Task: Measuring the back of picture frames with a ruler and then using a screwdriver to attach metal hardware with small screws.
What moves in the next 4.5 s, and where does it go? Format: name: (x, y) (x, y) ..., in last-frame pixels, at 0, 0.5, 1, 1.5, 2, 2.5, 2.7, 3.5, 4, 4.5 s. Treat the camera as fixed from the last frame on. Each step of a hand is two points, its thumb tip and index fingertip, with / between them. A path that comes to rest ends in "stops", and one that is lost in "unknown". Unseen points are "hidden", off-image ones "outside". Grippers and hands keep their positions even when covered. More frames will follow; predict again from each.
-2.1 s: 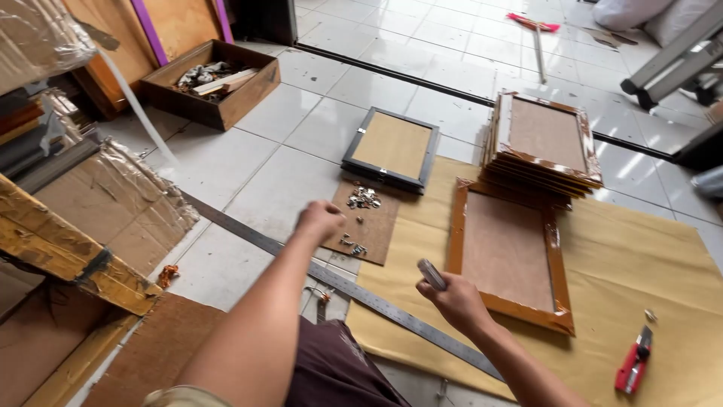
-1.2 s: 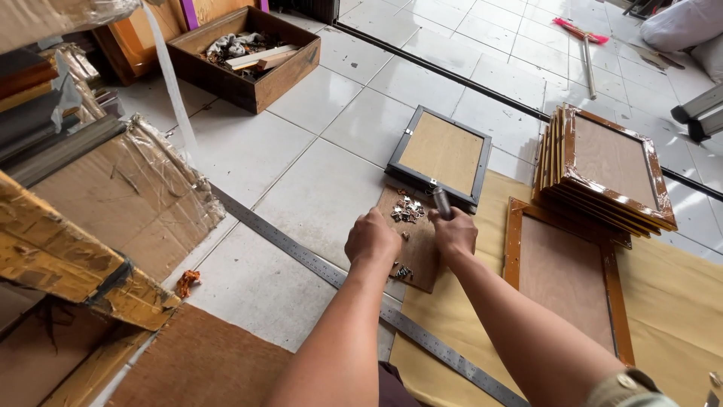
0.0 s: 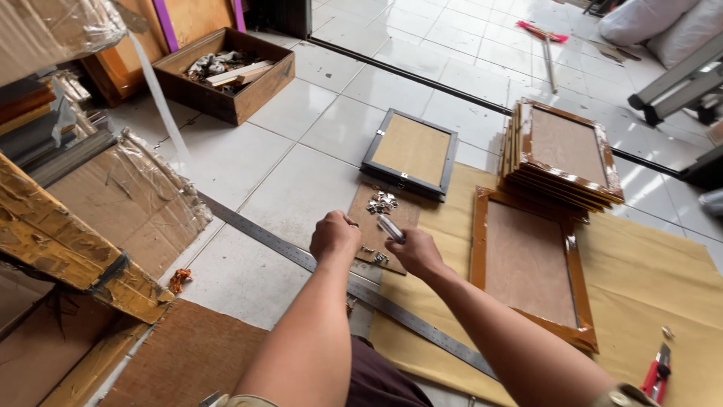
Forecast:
clear-handled screwdriver: (394, 232) (638, 358) (639, 347) (646, 344) (623, 329) (616, 327) (624, 331) (614, 336) (685, 321) (638, 319)
small metal hanger clip: (354, 223) hidden hidden hidden (572, 326) (580, 326) (584, 330) (580, 335) (553, 331) (549, 334)
brown wooden picture frame: (530, 267) (530, 267) (551, 275) (559, 282) stops
left hand: (351, 230)/(354, 230) (478, 267)/(469, 265) (503, 333)/(496, 330) (526, 319)/(518, 315) (567, 332)/(567, 325) (568, 329)/(566, 322) (574, 332)/(570, 324) (573, 335)/(572, 328) (547, 330)/(546, 329) (543, 334)/(542, 331)
right hand: (387, 249)/(393, 250) (615, 346)/(607, 356) (617, 350)/(617, 361) (627, 352)/(624, 355) (600, 333)/(599, 331) (591, 333)/(593, 323) (593, 333)/(597, 323) (588, 340)/(592, 324) (683, 308)/(688, 303) (630, 314)/(644, 293)

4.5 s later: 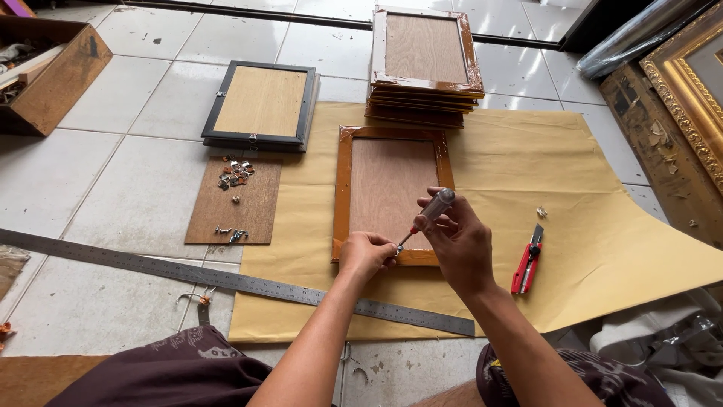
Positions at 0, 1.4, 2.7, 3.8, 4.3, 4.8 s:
clear-handled screwdriver: (426, 217) (424, 219) (418, 218) (417, 218) (422, 222) (423, 235)
left hand: (392, 252)/(394, 249) (391, 250)/(395, 249) (391, 248)/(395, 246) (391, 247)/(394, 246) (399, 266)/(394, 246) (397, 267)/(394, 248)
right hand: (416, 216)/(429, 189) (414, 218)/(426, 194) (410, 217)/(420, 196) (410, 219)/(419, 198) (415, 223)/(424, 209) (434, 236)/(419, 228)

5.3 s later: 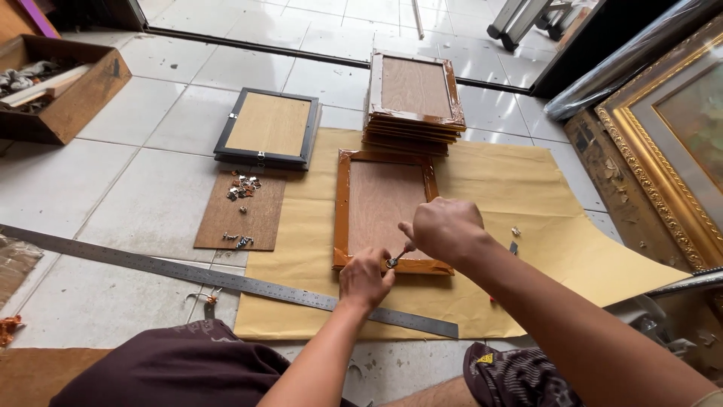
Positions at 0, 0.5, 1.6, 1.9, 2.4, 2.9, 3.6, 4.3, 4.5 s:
left hand: (392, 275)/(389, 260) (392, 301)/(389, 262) (399, 303)/(396, 268) (400, 304)/(396, 265) (400, 302)/(396, 265) (401, 302)/(397, 267) (405, 297)/(395, 270) (408, 314)/(396, 272) (409, 313)/(396, 269)
right hand: (403, 232)/(430, 243) (429, 238)/(412, 243) (404, 225)/(423, 241) (439, 245)/(415, 230) (402, 225)/(426, 234) (421, 234)/(412, 242) (413, 239)/(400, 247) (432, 240)/(411, 245) (416, 230)/(417, 239)

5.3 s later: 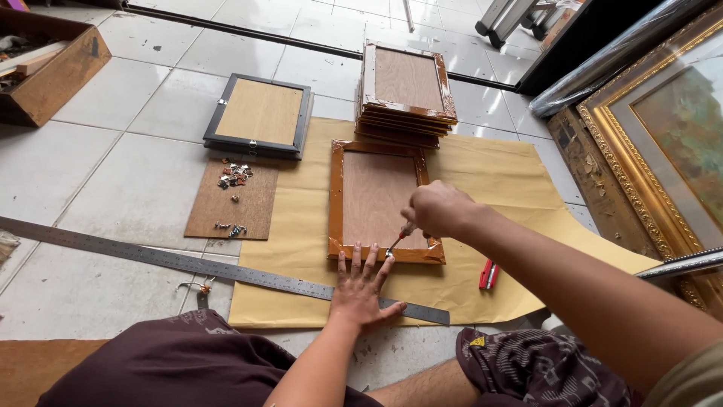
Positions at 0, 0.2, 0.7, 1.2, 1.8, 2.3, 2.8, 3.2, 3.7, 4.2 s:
right hand: (408, 218)/(411, 225) (410, 219)/(431, 229) (422, 226)/(409, 234) (429, 238)/(413, 214) (412, 217)/(422, 225) (427, 228)/(407, 233) (424, 236)/(414, 212) (410, 220)/(411, 229) (442, 226)/(418, 235) (418, 224)/(427, 226)

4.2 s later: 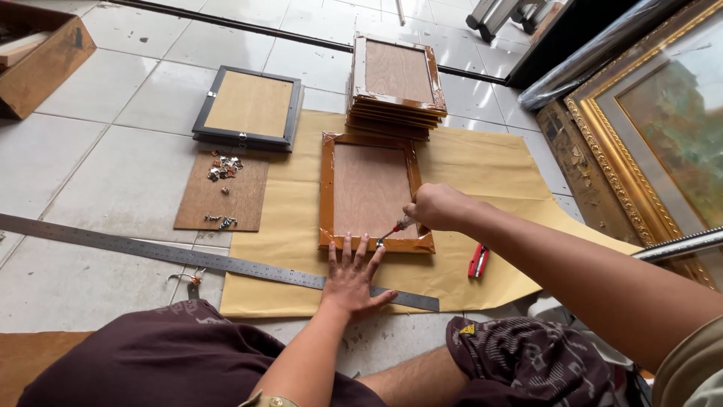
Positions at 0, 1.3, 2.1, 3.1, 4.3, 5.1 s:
right hand: (406, 215)/(415, 217) (404, 217)/(403, 222) (399, 216)/(398, 219) (410, 216)/(411, 219) (408, 227)/(398, 228) (405, 225)/(394, 230)

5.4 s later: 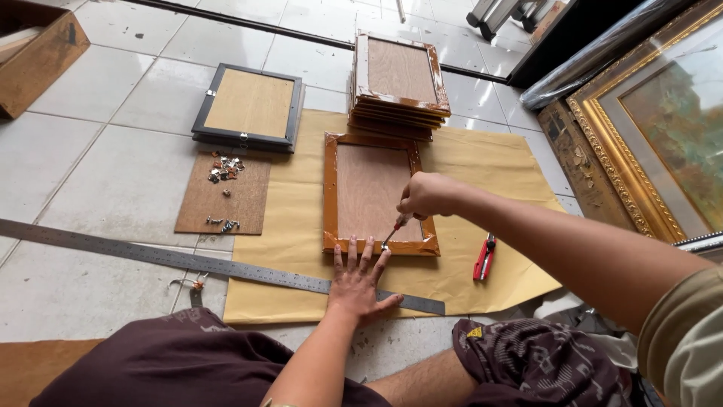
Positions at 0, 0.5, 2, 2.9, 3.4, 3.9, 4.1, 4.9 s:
clear-handled screwdriver: (401, 220) (399, 231) (395, 237) (395, 232) (408, 230) (465, 246) (457, 259) (467, 259)
left hand: (398, 297)/(386, 255) (399, 299)/(388, 255) (401, 290)/(387, 256) (401, 287)/(388, 256) (401, 286)/(385, 280) (342, 269)/(328, 232) (335, 279)/(320, 236) (330, 249)/(310, 241)
right hand: (404, 211)/(401, 214) (411, 232)/(408, 237) (415, 234)/(404, 234) (404, 235)/(402, 236) (414, 215)/(411, 223) (457, 262)/(464, 253) (449, 275)/(460, 268) (421, 238)/(433, 228)

